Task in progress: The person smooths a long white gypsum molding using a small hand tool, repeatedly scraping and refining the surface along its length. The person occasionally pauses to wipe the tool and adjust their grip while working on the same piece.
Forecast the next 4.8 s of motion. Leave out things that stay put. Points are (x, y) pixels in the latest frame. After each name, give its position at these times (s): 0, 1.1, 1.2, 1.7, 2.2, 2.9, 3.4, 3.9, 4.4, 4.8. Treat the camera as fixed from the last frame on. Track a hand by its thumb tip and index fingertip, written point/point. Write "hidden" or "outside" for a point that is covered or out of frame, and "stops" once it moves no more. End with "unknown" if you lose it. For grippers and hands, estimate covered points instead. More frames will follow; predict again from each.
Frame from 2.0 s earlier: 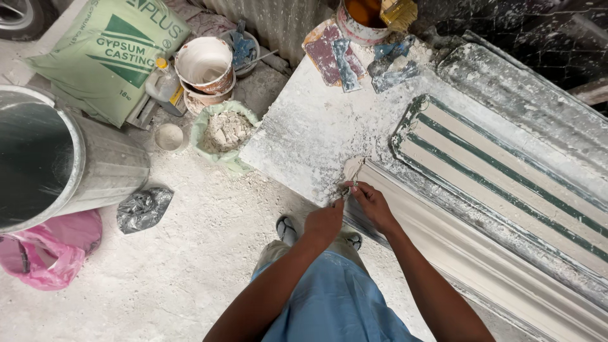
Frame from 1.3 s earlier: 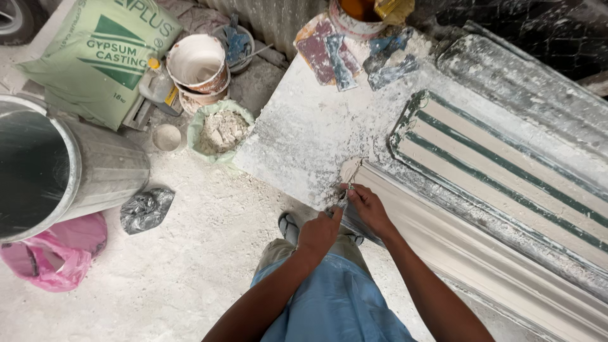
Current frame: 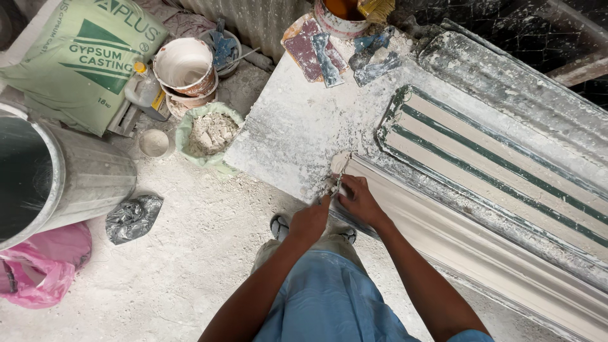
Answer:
small metal putty knife with purple handle: (334, 191) (335, 193) (333, 195) (328, 202) (327, 203) (330, 194) (332, 191) (335, 189) (336, 183) (337, 178)
left hand: (322, 214)/(324, 202) (317, 212)/(322, 200) (318, 213)/(322, 199) (314, 221)/(316, 206) (316, 216)/(316, 207) (318, 207)/(317, 201) (323, 204)/(322, 200) (326, 202)/(325, 197) (334, 189)/(330, 184) (344, 198)/(336, 188)
right hand: (337, 195)/(336, 175) (349, 198)/(349, 194) (349, 195)/(349, 194) (350, 192)/(353, 192) (348, 193)/(350, 190) (344, 193)/(347, 191) stops

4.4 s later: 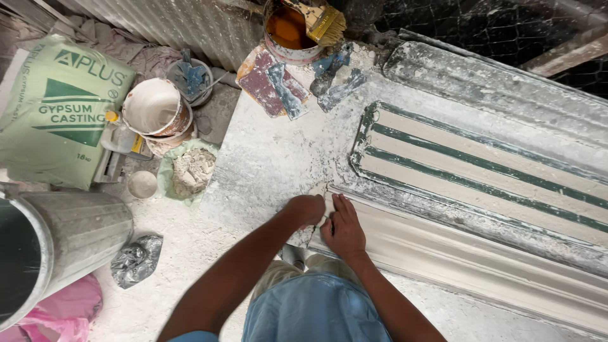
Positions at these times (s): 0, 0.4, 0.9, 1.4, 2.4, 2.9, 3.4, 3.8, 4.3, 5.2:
small metal putty knife with purple handle: (318, 208) (319, 202) (320, 195) (335, 205) (367, 222) (343, 205) (317, 195) (362, 210) (340, 209) (441, 237)
left hand: (318, 213)/(314, 208) (330, 221)/(321, 211) (315, 212)/(312, 200) (336, 217)/(336, 211) (349, 229)/(345, 207) (328, 214)/(328, 202) (314, 214)/(301, 197) (347, 221)/(342, 214) (315, 204)/(336, 201) (424, 232)/(426, 231)
right hand: (329, 221)/(332, 218) (325, 222)/(330, 217) (328, 218)/(330, 215) (388, 240)/(386, 233) (379, 239)/(374, 220) (359, 217)/(350, 203) (327, 220)/(330, 197) (391, 255)/(404, 232) (437, 278)/(469, 260) (426, 271)/(464, 263)

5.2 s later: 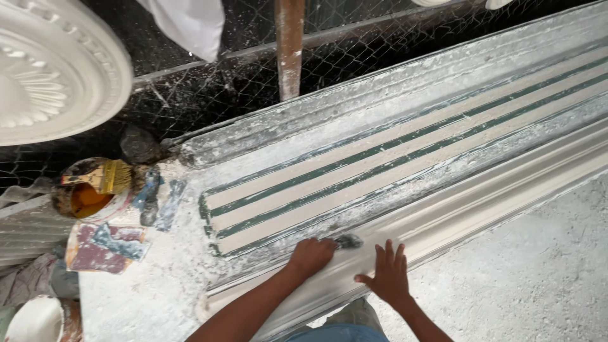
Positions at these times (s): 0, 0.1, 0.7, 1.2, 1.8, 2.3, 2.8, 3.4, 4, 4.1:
small metal putty knife with purple handle: (340, 243) (352, 237) (380, 224) (387, 221) (457, 191) (420, 210) (435, 199) (497, 170) (488, 172) (521, 157)
left hand: (325, 250)/(328, 247) (337, 244)/(337, 242) (367, 232)/(367, 227) (377, 230)/(373, 226) (445, 201)/(442, 195) (401, 220)/(407, 206) (421, 207)/(424, 199) (484, 174)/(482, 171) (477, 177)/(480, 168) (507, 162)/(509, 156)
right hand: (355, 278)/(377, 246) (361, 275)/(383, 245) (414, 247)/(424, 212) (423, 245)/(434, 210) (488, 218)/(486, 189) (489, 221)/(485, 193) (490, 219)/(490, 190) (501, 210)/(504, 191) (547, 181)/(549, 156) (545, 182)/(549, 156)

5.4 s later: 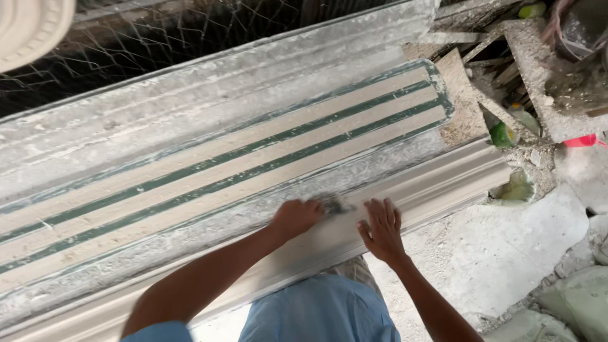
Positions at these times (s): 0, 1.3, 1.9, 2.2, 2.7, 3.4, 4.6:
small metal putty knife with purple handle: (328, 205) (426, 167) (442, 156) (441, 157) (435, 162) (270, 321) outside
left hand: (314, 215)/(313, 209) (411, 175)/(411, 171) (434, 161)/(432, 156) (430, 158)/(427, 156) (432, 177)/(425, 172) (290, 332)/(279, 338) outside
right hand: (361, 225)/(369, 203) (428, 206)/(455, 173) (451, 187)/(481, 155) (444, 191)/(477, 159) (448, 188)/(471, 161) (311, 236)/(296, 229) outside

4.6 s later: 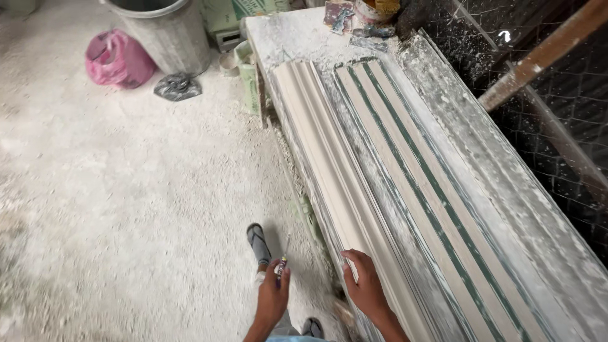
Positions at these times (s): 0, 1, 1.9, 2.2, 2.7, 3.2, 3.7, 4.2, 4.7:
small metal putty knife with purple handle: (282, 264) (294, 126) (288, 114) (283, 110) (274, 93) (280, 126) (295, 136) (299, 161) (313, 194)
left hand: (286, 271)/(280, 262) (304, 152)/(290, 140) (290, 126)/(280, 108) (287, 120)/(276, 108) (275, 103)/(271, 103) (262, 127)/(270, 127) (280, 126)/(288, 134) (283, 152)/(290, 160) (297, 185)/(302, 191)
right hand: (345, 266)/(343, 254) (320, 176)/(330, 163) (319, 178)/(328, 165) (319, 177)/(328, 165) (318, 175)/(327, 162) (320, 178)/(329, 165) (321, 229)/(345, 238) (320, 241)/(346, 246) (317, 253)/(344, 251)

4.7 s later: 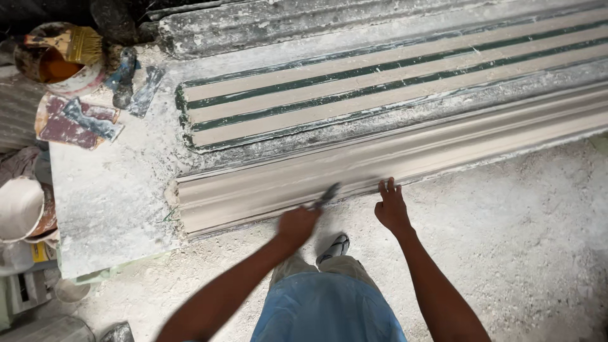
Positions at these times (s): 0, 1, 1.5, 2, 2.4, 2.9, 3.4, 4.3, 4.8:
small metal putty knife with purple handle: (324, 199) (343, 188) (408, 175) (458, 167) (474, 159) (459, 157) (494, 153) (563, 138) (521, 146)
left hand: (313, 215)/(318, 210) (335, 203)/(336, 196) (396, 193)/(403, 183) (451, 183)/(449, 182) (466, 176)/(466, 172) (454, 173)/(453, 168) (488, 170)/(488, 163) (556, 153)/(552, 152) (518, 159)/(517, 154)
right hand: (380, 201)/(380, 176) (461, 165)/(472, 152) (476, 170)/(481, 155) (486, 171)/(500, 155) (501, 162)/(511, 147) (540, 150)/(549, 134) (549, 152)/(558, 134) (584, 144)/(596, 129) (599, 143)/outside

